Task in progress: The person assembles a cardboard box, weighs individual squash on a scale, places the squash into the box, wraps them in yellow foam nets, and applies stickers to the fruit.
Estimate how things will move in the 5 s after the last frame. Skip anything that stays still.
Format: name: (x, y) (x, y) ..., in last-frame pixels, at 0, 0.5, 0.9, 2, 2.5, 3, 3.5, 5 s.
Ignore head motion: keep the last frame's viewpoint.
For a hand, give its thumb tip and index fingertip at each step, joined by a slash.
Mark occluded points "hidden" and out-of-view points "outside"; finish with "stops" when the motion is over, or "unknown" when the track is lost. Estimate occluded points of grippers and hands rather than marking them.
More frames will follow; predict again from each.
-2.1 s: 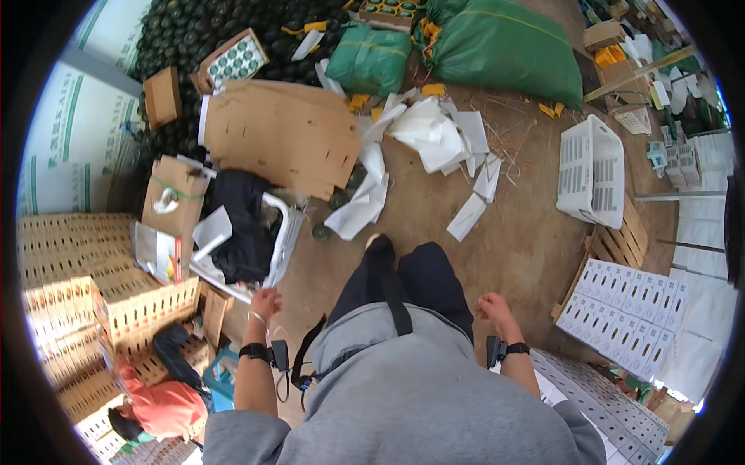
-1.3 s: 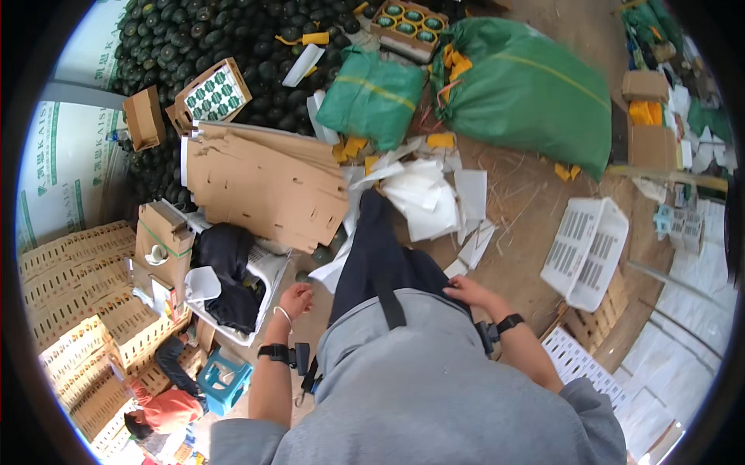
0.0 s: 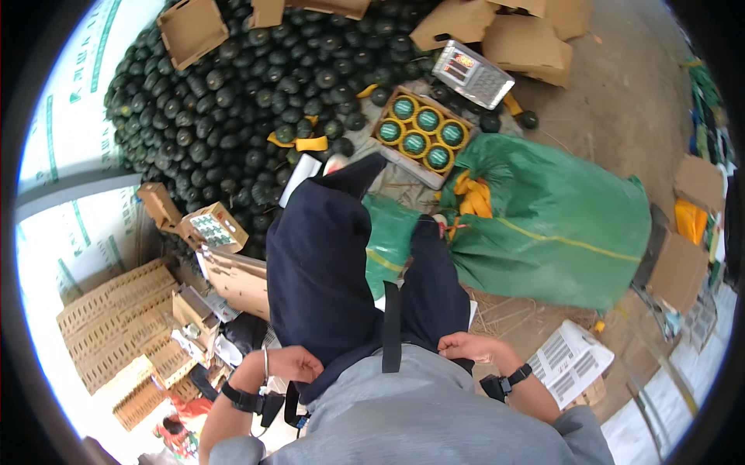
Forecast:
white printed cardboard box lid: (239, 282) (240, 283) (241, 283) (130, 232) (307, 37) (367, 215) (373, 192) (373, 198)
left hand: (315, 377)/(314, 382) (289, 191)/(292, 191) (267, 275)/(263, 279) (152, 327)/(153, 318) (166, 138)/(176, 126) (353, 146)/(337, 140) (364, 247)/(379, 241) (364, 118)/(390, 117)
right hand: (442, 355)/(441, 359) (419, 262)/(413, 256) (459, 156)/(460, 148) (386, 151)/(380, 139) (453, 97)/(498, 81) (463, 195)/(468, 200) (424, 276)/(405, 274) (464, 170)/(460, 153)

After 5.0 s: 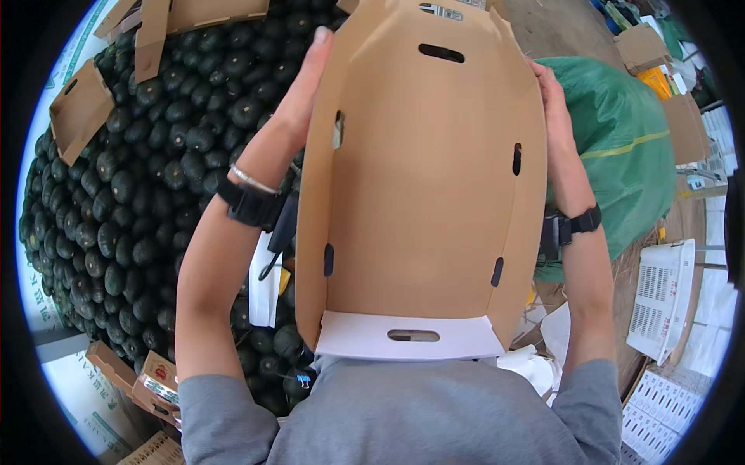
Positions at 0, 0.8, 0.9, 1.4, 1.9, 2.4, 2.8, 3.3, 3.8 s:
white printed cardboard box lid: (421, 198) (425, 209) (416, 210) (462, 9) (402, 119) (403, 109) (402, 129) (399, 138) (405, 139)
left hand: (331, 31)/(373, 43) (352, 77)/(375, 65) (371, 93)/(362, 65) outside (328, 116)/(332, 123) (333, 101)/(340, 108) (328, 126)/(330, 127) (314, 92)/(336, 96) (314, 116)/(326, 121)
right hand: (543, 65)/(511, 56) (525, 115)/(500, 88) (479, 95)/(485, 76) outside (480, 119)/(481, 111) (476, 105)/(477, 100) (474, 128)/(479, 118) (481, 97)/(467, 98) (477, 119)/(484, 111)

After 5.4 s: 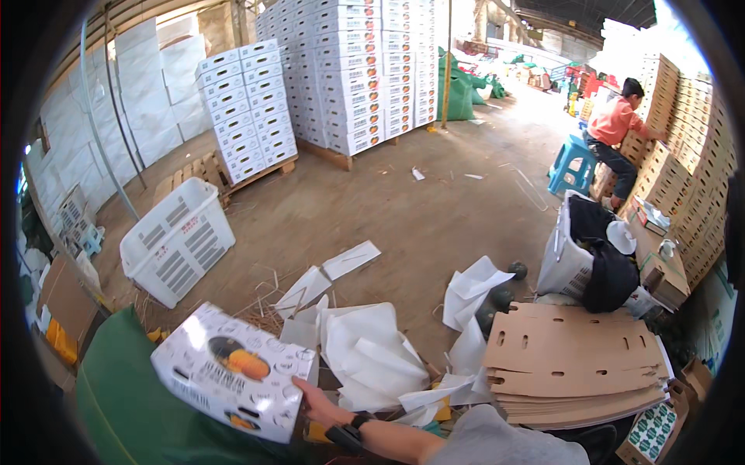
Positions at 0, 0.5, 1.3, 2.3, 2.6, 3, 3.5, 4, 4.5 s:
white printed cardboard box lid: (233, 370) (257, 360) (258, 358) (258, 358) (258, 358) (258, 358) (258, 358) hidden hidden
large green sack of foam nets: (145, 413) (145, 413) (145, 413) (145, 413) (145, 413) outside (190, 449) outside outside
left hand: (214, 438)/(194, 425) (209, 422)/(188, 411) (217, 436)/(188, 422) unknown
right hand: (294, 377)/(285, 376) (283, 385)/(289, 384) (520, 450)/(505, 409) unknown

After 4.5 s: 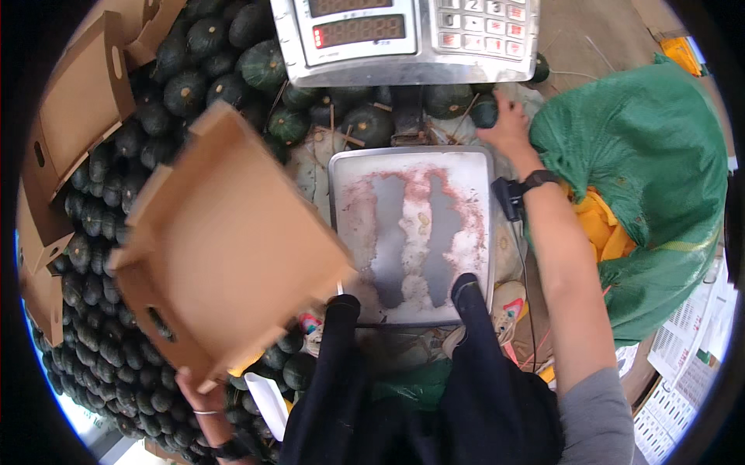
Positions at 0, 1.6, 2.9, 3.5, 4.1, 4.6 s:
plain brown cardboard tray: (227, 250) (420, 268) stops
dark green squash: (487, 112) (345, 245) stops
dark green squash: (448, 100) (503, 131) (410, 226) stops
dark green squash: (367, 126) (363, 131) (512, 230) (473, 214) stops
dark green squash: (271, 219) (271, 219) (271, 219) (277, 210) (384, 322) (367, 319)
dark green squash: (261, 152) (261, 152) (261, 152) (261, 152) (263, 153) (342, 223)
left hand: (180, 367)/(185, 344) (362, 139)/(342, 150) (262, 232)/(239, 207) (293, 221)/(273, 196) (282, 159)/(244, 149) (332, 243)/(322, 185)
right hand: (484, 127)/(501, 92) (525, 126)/(501, 97) (505, 237)/(523, 203) (476, 241)/(467, 224) (384, 334)/(392, 286) (410, 303)/(403, 223)

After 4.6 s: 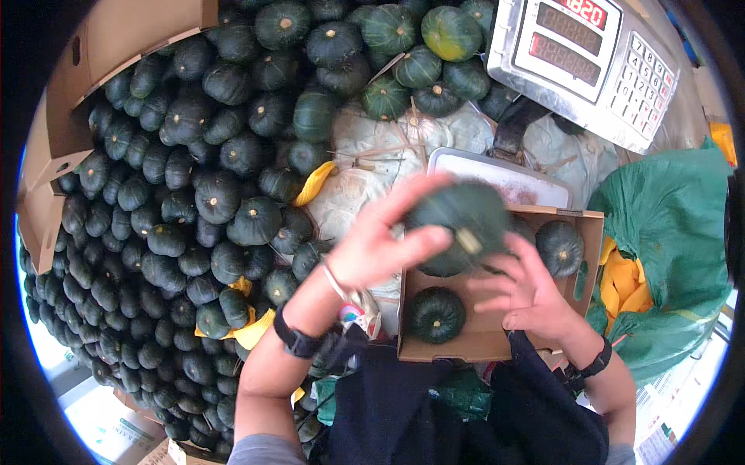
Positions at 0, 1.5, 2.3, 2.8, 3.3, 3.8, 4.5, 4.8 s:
plain brown cardboard tray: (498, 285) (498, 285) (498, 285) (498, 285) (498, 285) (476, 268) (498, 290) (498, 290)
dark green squash: (460, 224) (490, 304) stops
green squash with light stripes: (315, 114) (388, 141) (449, 285) (466, 286) (521, 309) (545, 307) stops
yellow foam net: hidden hidden hidden hidden hidden hidden (642, 410) outside
left hand: (445, 243)/(445, 178) (381, 129)/(391, 132) (400, 225)/(459, 228) (423, 223)/(484, 237) (463, 252)/(471, 250) (371, 286)/(372, 281) outside outside
right hand: (505, 318)/(504, 237) (520, 319)/(522, 286) (497, 318)/(510, 275) (519, 237)/(514, 219) (537, 331)/(523, 252) (570, 297)/(573, 280) (640, 443)/(654, 442) outside

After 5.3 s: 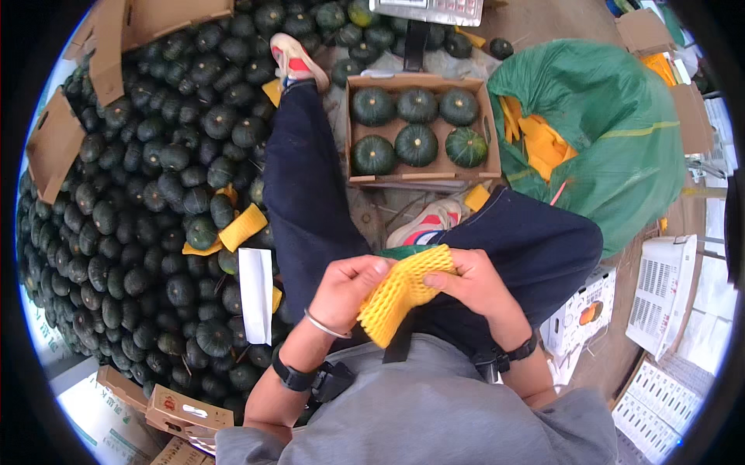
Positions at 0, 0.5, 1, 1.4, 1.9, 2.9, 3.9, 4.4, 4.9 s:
dark green squash: (374, 156) (374, 156) (374, 156) (381, 227) (373, 231) (375, 141) stops
dark green squash: (416, 145) (416, 145) (416, 145) (416, 145) (416, 145) (416, 145) (416, 145) (416, 145) (411, 236)
yellow foam net: (404, 291) (373, 256) (384, 177) (385, 201) (376, 197) (376, 122) stops
yellow foam net: (242, 227) (242, 227) (242, 227) (242, 227) (242, 227) (218, 229) (376, 256) (423, 167) (407, 212)
left hand: (388, 266)/(399, 261) (344, 203)/(374, 181) (364, 169)/(364, 169) (337, 184)/(358, 179) (357, 238)/(350, 204) (225, 224)/(219, 207) (364, 209)/(378, 182) (403, 159)/(404, 161) (372, 193)/(408, 195)
right hand: (429, 275)/(423, 253) (403, 267)/(405, 249) (387, 145)/(394, 138) (405, 164)/(409, 177) (395, 249)/(395, 190) (372, 187)/(374, 156) (415, 234)/(419, 217) (434, 135)/(442, 130) (437, 172)/(428, 178)

